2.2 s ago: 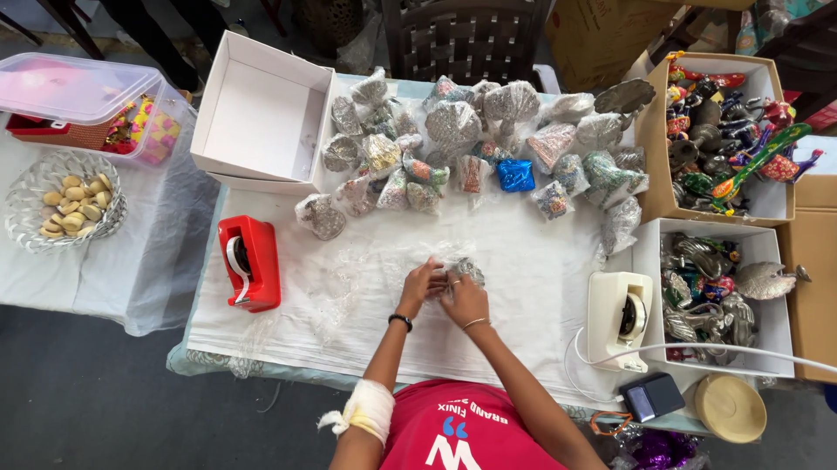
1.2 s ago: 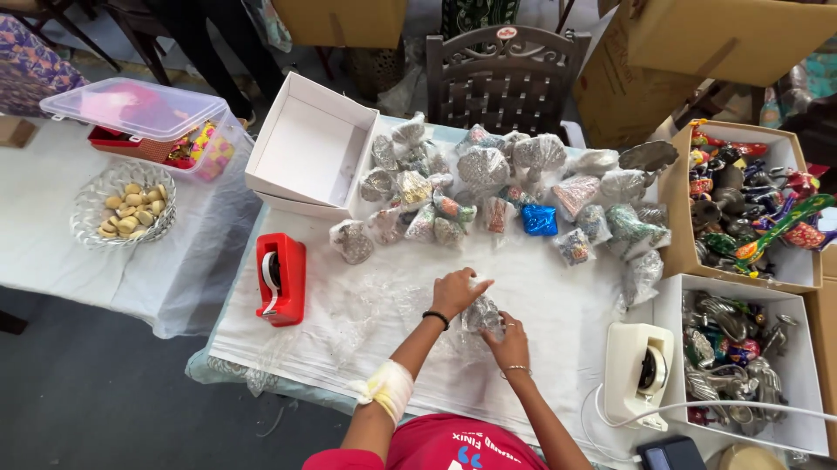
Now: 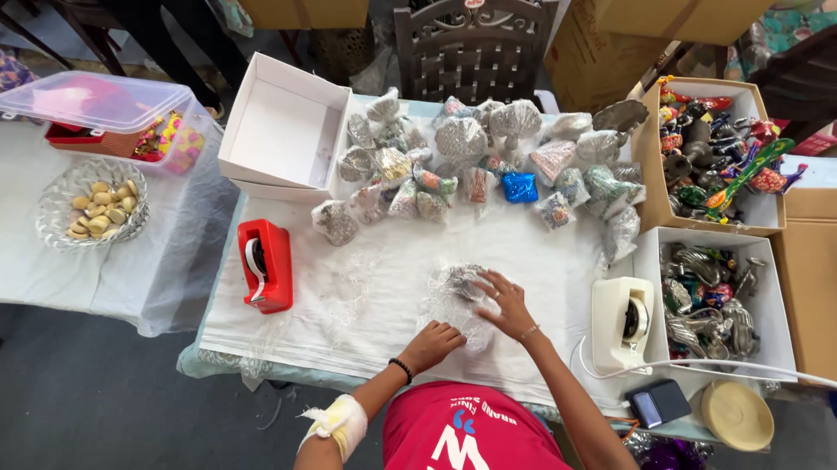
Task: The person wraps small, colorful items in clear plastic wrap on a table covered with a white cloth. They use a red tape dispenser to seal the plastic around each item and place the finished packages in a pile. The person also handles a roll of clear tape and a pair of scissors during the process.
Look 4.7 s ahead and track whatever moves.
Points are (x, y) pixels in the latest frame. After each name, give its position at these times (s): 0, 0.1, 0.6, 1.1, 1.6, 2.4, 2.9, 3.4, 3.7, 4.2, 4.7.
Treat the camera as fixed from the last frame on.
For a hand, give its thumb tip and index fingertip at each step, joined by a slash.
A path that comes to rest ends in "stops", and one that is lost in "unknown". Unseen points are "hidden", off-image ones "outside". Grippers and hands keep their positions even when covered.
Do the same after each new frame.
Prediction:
silver metal figurine: (466, 281) (469, 278) (473, 279) (470, 282) (467, 282) (482, 277) (466, 276) (469, 276) (470, 279) (471, 299) (471, 315)
clear plastic wrap sheet: (458, 308) (463, 300) (469, 302) (469, 283) (465, 277) (482, 275) (466, 274) (469, 274) (470, 276) (471, 299) (471, 313)
left hand: (456, 343)/(462, 341) (463, 340)/(467, 336) (451, 339)/(469, 291) (461, 298)/(457, 276) (448, 261)/(444, 273) (475, 293)/(468, 265) (464, 291)/(466, 263) (465, 286)/(466, 260) (464, 286)/(466, 260) (459, 305)/(464, 288) (476, 330)/(469, 303)
right hand: (473, 318)/(473, 283) (478, 344)/(472, 305) (494, 321)/(483, 304) (483, 280)/(488, 276) (481, 265)/(489, 264) (500, 254)/(508, 254) (469, 281)/(468, 255) (475, 290)/(469, 257) (475, 288)/(472, 257) (481, 299)/(472, 288) (486, 322)/(472, 310)

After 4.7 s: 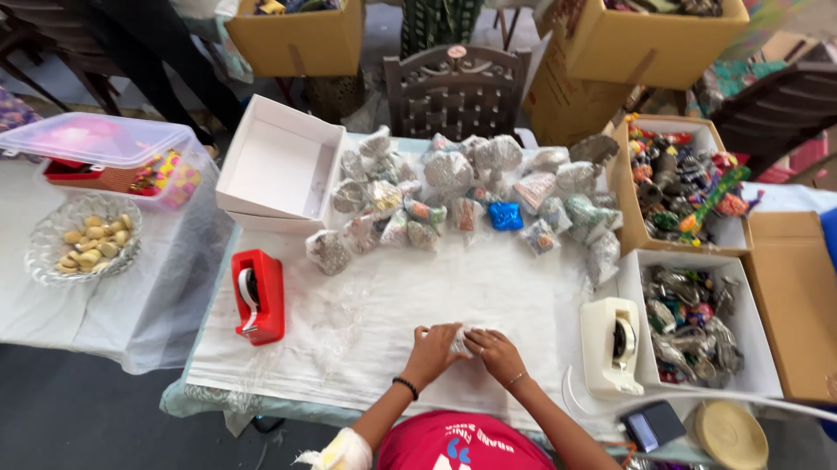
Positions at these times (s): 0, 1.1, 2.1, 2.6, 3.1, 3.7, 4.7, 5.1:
silver metal figurine: (462, 342) (463, 316) (470, 327) (466, 324) (469, 322) (474, 332) (461, 342) (463, 336)
clear plastic wrap sheet: (462, 341) (467, 310) (474, 322) (468, 318) (469, 323) (483, 322) (463, 342) (466, 335)
left hand: (467, 357)/(459, 330) (462, 327)/(447, 309) (463, 325)/(457, 322) (456, 322)/(460, 326) (457, 322)/(462, 319) (469, 334)/(468, 318) (452, 320)/(462, 320) (465, 329)/(468, 322)
right hand: (477, 349)/(463, 337) (632, 378)/(625, 380) (493, 381)/(504, 342) (464, 324)/(495, 296) (491, 303)/(494, 301) (529, 300)/(502, 291) (472, 357)/(459, 327) (495, 319)/(484, 315)

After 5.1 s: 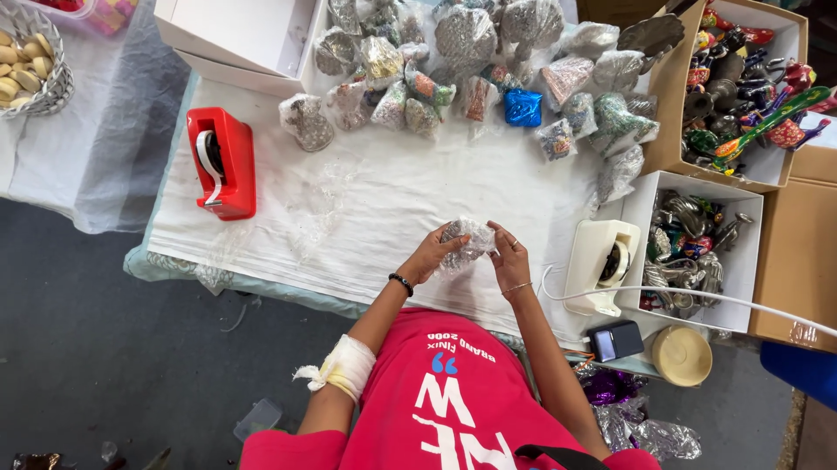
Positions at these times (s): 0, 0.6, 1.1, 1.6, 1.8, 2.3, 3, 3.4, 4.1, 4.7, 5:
left hand: (467, 237)/(469, 229) (465, 237)/(462, 219) (457, 223)/(473, 228) (473, 245)/(467, 226) (469, 243)/(461, 224) (472, 241)/(464, 223) (475, 240)/(464, 224) (469, 241)/(458, 225) (466, 243)/(457, 227) stops
right hand: (500, 231)/(488, 223) (480, 243)/(479, 232) (477, 245)/(483, 225) (506, 275)/(511, 259) (626, 304)/(617, 300) (636, 299)/(655, 296) (606, 338)/(624, 343) (509, 327)/(521, 329) (467, 229)/(486, 227) (461, 233)/(478, 241) (460, 235)/(483, 240)

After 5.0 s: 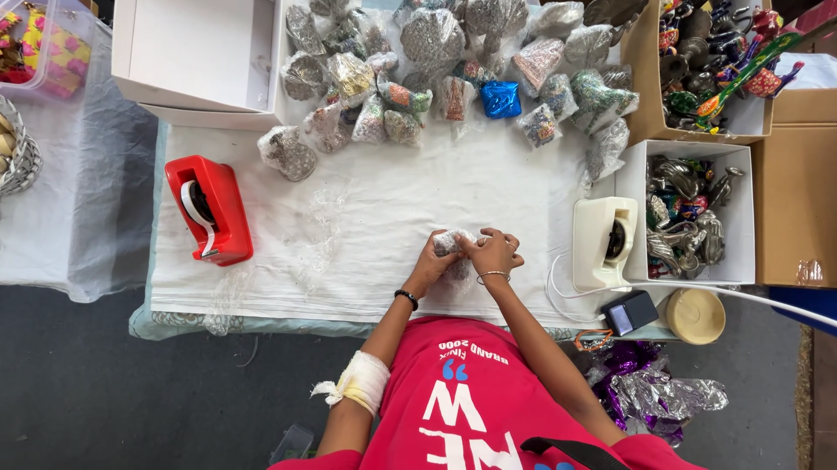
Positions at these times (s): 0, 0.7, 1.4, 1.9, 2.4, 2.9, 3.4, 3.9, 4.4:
silver metal figurine: (454, 251) (452, 254) (447, 243) (447, 225) (451, 221) (449, 224) (434, 227) (443, 238) (443, 224)
clear plastic wrap sheet: (454, 251) (454, 257) (448, 246) (449, 226) (451, 221) (449, 224) (437, 227) (446, 238) (443, 224)
left hand: (462, 252)/(452, 233) (454, 250)/(449, 231) (441, 235)/(444, 225) (442, 215)/(448, 213) (456, 222)/(454, 209) (459, 248)/(445, 211) (446, 241)/(438, 221) (454, 255)/(448, 232) (451, 234)/(448, 222)
right hand: (454, 240)/(478, 240) (465, 261)/(491, 270) (493, 266)/(471, 244) (478, 249)/(471, 224) (467, 243)/(464, 234) (460, 240)/(460, 234) (586, 299)/(594, 294) (631, 268)/(622, 271) (617, 304)/(629, 310)

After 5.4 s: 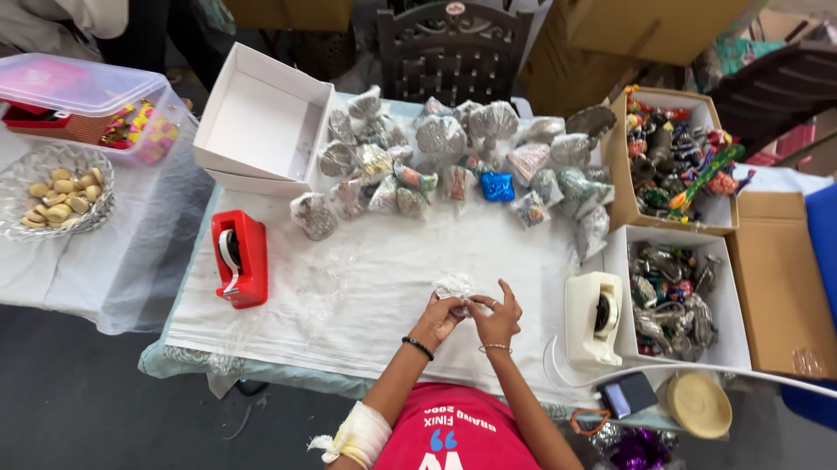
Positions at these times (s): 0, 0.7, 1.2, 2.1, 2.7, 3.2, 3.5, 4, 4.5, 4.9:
silver metal figurine: (454, 290) (472, 288) (456, 299) (469, 308) (444, 309) (444, 315) (452, 308) (462, 295) (407, 200) (380, 133)
clear plastic wrap sheet: (454, 290) (473, 288) (456, 299) (469, 308) (444, 309) (444, 315) (452, 308) (462, 295) (407, 200) (380, 133)
left hand: (462, 300)/(455, 285) (473, 302)/(466, 277) (430, 266)/(472, 265) (457, 299)/(457, 292) (435, 278)/(466, 290) (437, 290)/(463, 303) (421, 283)/(453, 297) (449, 302)/(451, 297) (402, 221)/(402, 214) (375, 149)/(373, 147)
right hand: (467, 305)/(479, 292) (485, 290)/(479, 295) (452, 299)/(461, 272) (476, 302)/(481, 284) (459, 292)/(466, 270) (464, 302)/(465, 294) (473, 298)/(474, 296) (489, 282)/(488, 277) (481, 291)/(479, 288) (474, 289)/(476, 285)

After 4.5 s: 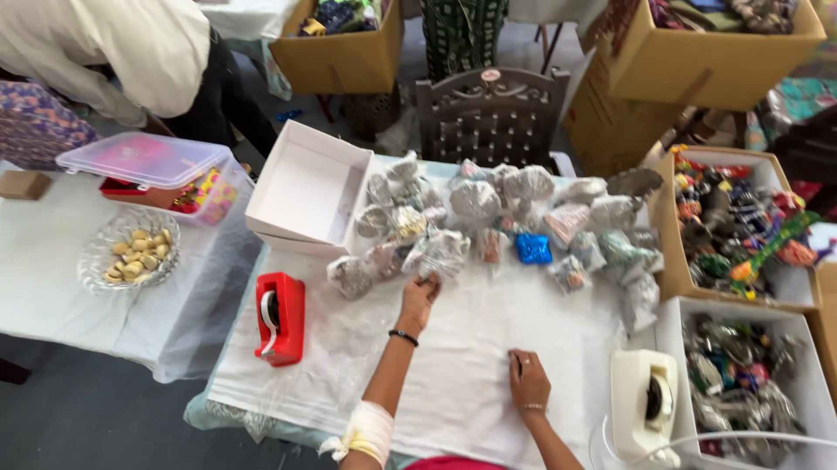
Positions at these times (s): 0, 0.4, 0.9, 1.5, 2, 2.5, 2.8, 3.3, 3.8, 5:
silver metal figurine: (439, 257) (417, 188) (429, 188) stops
clear plastic wrap sheet: (439, 257) (417, 188) (429, 188) stops
clear plastic wrap sheet: hidden hidden hidden hidden hidden hidden hidden hidden outside (502, 313)
left hand: (435, 276)/(435, 268) (412, 200)/(411, 198) (425, 195)/(414, 197) (422, 335)/(416, 345) unknown
right hand: (514, 356)/(513, 352) (508, 351)/(510, 347) (505, 347)/(508, 342) (507, 342)/(508, 337) outside outside outside outside outside (527, 310)/(536, 276)

